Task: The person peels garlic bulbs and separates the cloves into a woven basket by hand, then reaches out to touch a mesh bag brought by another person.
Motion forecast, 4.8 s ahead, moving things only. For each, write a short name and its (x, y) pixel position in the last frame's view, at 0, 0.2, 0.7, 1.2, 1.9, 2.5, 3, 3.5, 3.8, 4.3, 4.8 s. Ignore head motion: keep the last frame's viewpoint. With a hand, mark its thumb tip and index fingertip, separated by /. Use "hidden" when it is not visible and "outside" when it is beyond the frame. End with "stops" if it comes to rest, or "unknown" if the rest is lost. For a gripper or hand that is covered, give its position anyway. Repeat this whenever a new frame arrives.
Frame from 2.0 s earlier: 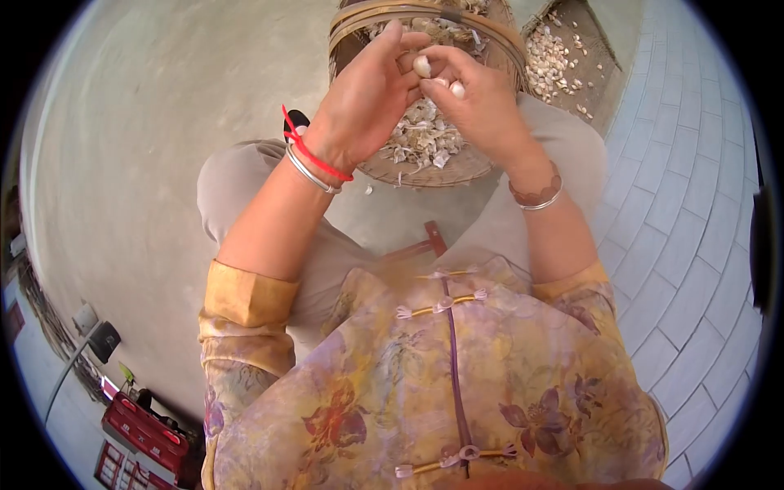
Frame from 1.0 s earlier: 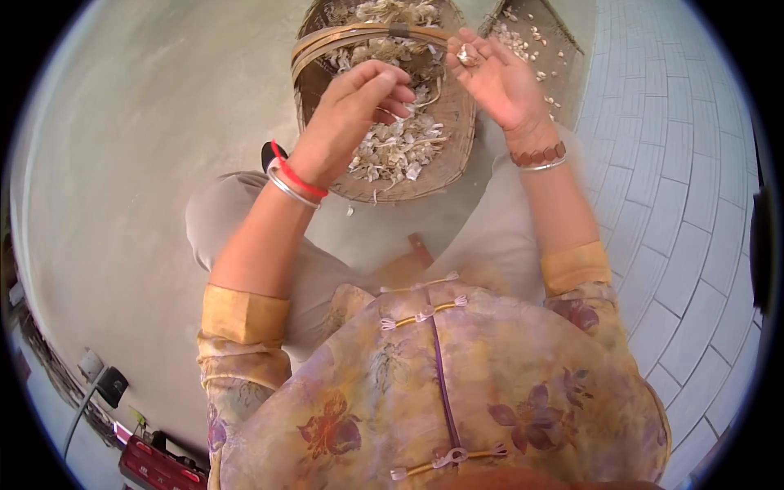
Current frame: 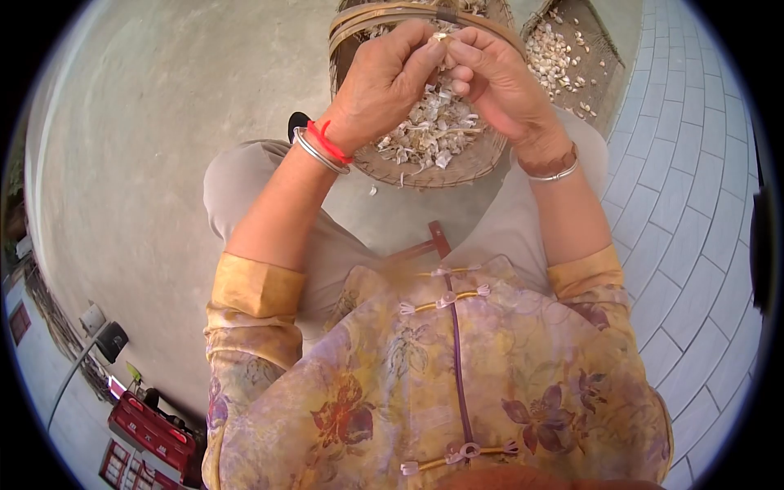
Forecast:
small garlic clove: (441, 39) (441, 43) (447, 49) (451, 49) hidden hidden hidden (449, 58) (467, 36) (609, 39) hidden
left hand: (439, 42)/(441, 55) (438, 51)/(431, 67) (417, 35)/(429, 54) (421, 41)/(429, 66) (400, 25)/(412, 54) (399, 23)/(411, 55) (400, 20)/(410, 50) (439, 56)/(431, 76) (433, 67)/(423, 83) (418, 52)/(445, 73) (383, 22)/(454, 41)
right hand: (460, 41)/(445, 44) (460, 42)/(447, 46) (470, 43)/(463, 50) (471, 39)/(451, 48) (571, 402)/(554, 413) (577, 393)/(561, 402) (576, 382)/(559, 388) (462, 55)/(447, 61) (492, 36)/(467, 39) (616, 37)/(608, 36) (501, 48)/(498, 40)

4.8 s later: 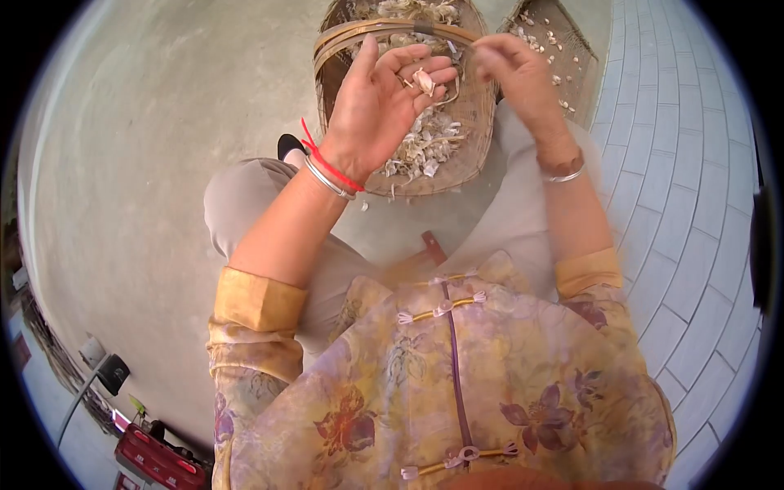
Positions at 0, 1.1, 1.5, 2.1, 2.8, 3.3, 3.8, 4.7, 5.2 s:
pinkish garlic clove: (424, 81) (439, 82) (444, 83) (466, 84) hidden hidden hidden hidden hidden
left hand: (368, 39)/(433, 52) (442, 85)/(426, 93) (433, 75)/(428, 86) (461, 104)/(457, 104) (436, 130)/(430, 123) (398, 89)/(396, 87) (337, 56)/(335, 63) (302, 22)/(304, 31) (331, 19)/(332, 24)
right hand: (476, 55)/(473, 48) (448, 97)/(431, 83) (455, 86)/(431, 74) (470, 75)/(457, 70) (575, 202)/(574, 197) (618, 176)/(613, 161) (426, 470)/outside (386, 129)/(377, 98) (371, 146)/(375, 128)

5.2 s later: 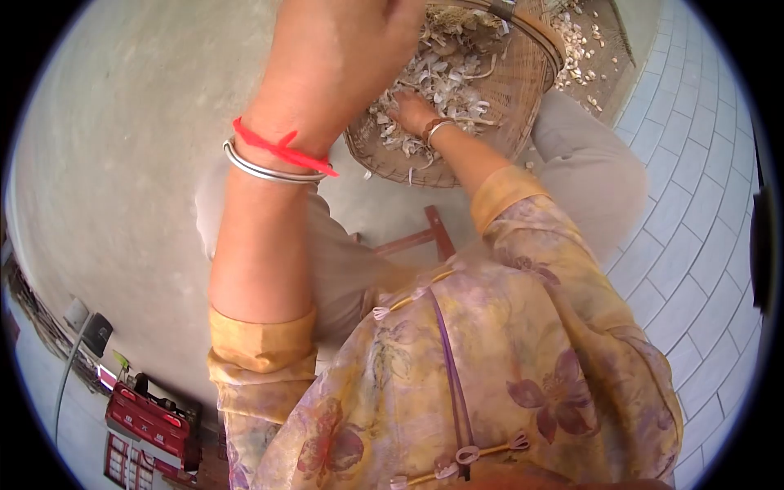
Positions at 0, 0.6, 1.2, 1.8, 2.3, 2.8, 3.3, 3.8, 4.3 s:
bunch of garlic with dry stalks: (461, 27) (461, 27) (461, 27) (461, 27) outside outside outside outside (455, 4)
left hand: outside (417, 9)/(412, 8) outside outside outside outside outside unknown
right hand: (388, 115)/(394, 93) (401, 91)/(411, 75) (410, 42)/(409, 44) outside outside outside outside unknown

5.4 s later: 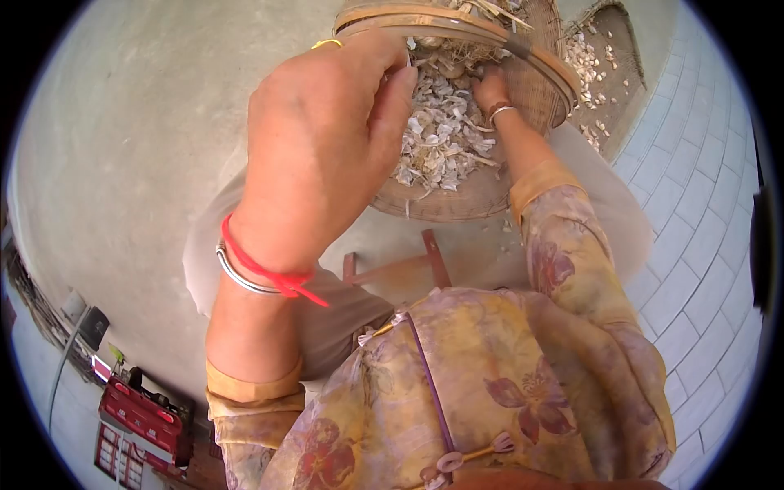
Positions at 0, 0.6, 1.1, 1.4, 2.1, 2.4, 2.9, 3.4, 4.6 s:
whole white garlic bulb: hidden (461, 126) (498, 217) (484, 247) (426, 259) (416, 270) (431, 275) (481, 232) (480, 251)
dry garlic stalk: hidden (467, 92) (533, 142) (481, 171) (359, 233) (371, 233) (353, 237) (358, 218) hidden
left hand: (394, 72)/(384, 67) (428, 85)/(414, 77) (500, 204)/(477, 193) (463, 232)/(452, 221) (398, 230)/(404, 240) (359, 231)/(386, 243) (330, 218)/(342, 258) (337, 202)/(347, 241) (461, 255)/(453, 238)
right hand: (474, 76)/(486, 66) (456, 136)/(455, 133) (500, 240)/(483, 160) (474, 280)/(471, 231) (417, 281)/(437, 263) (397, 277)/(415, 241) (425, 291)/(416, 249) (514, 218)/(474, 216) (511, 244)/(470, 225)

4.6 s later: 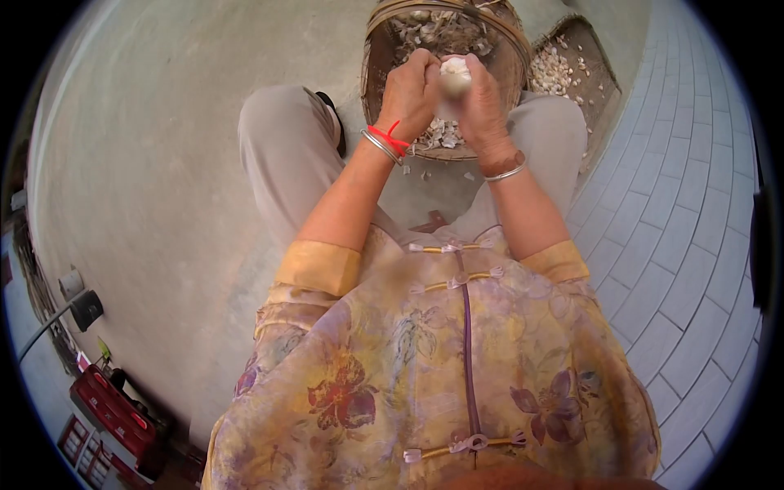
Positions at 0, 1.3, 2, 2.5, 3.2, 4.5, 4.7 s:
whole white garlic bulb: (454, 73) hidden (440, 77) (448, 82) (454, 83) (438, 84) (433, 78)
left hand: (440, 65)/(436, 67) (448, 70)/(443, 73) (451, 71)/(436, 73) (427, 59)/(425, 77) (440, 62)/(441, 77) (431, 58)/(438, 74) (418, 57)/(426, 78)
right hand: (470, 59)/(446, 63) (458, 60)/(444, 75) (465, 55)/(441, 71) (464, 62)/(443, 70) (474, 58)/(452, 67) (447, 67)/(437, 63) (449, 63)/(437, 62)

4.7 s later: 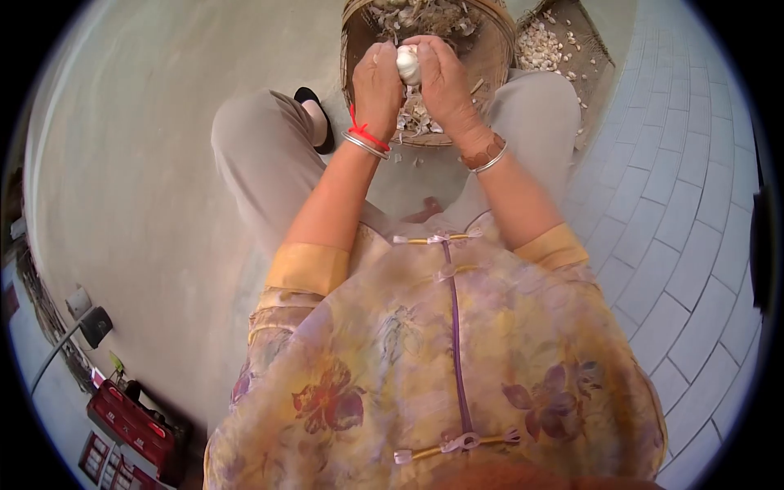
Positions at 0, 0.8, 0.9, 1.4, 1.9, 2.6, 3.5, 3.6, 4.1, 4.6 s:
whole white garlic bulb: (408, 64) (423, 50) (418, 50) (419, 65) (429, 57) (415, 62) (427, 29) (430, 21) (428, 23) (426, 35)
left hand: (390, 44)/(402, 64) (393, 43)/(398, 48) (395, 42)/(397, 43) (395, 44)/(402, 54) (426, 52)/(420, 51) (403, 48)/(405, 53) (422, 11)/(420, 24) (422, 10)/(422, 20) (418, 15)/(424, 20) (417, 34)/(425, 34)
right hand: (423, 47)/(411, 46) (435, 38)/(418, 35) (431, 42)/(418, 35) (430, 45)/(417, 43) (439, 38)/(425, 36) (426, 38)/(419, 44) (430, 5)/(423, 13) outside/(426, 6) outside/(425, 4) (423, 10)/(423, 13)

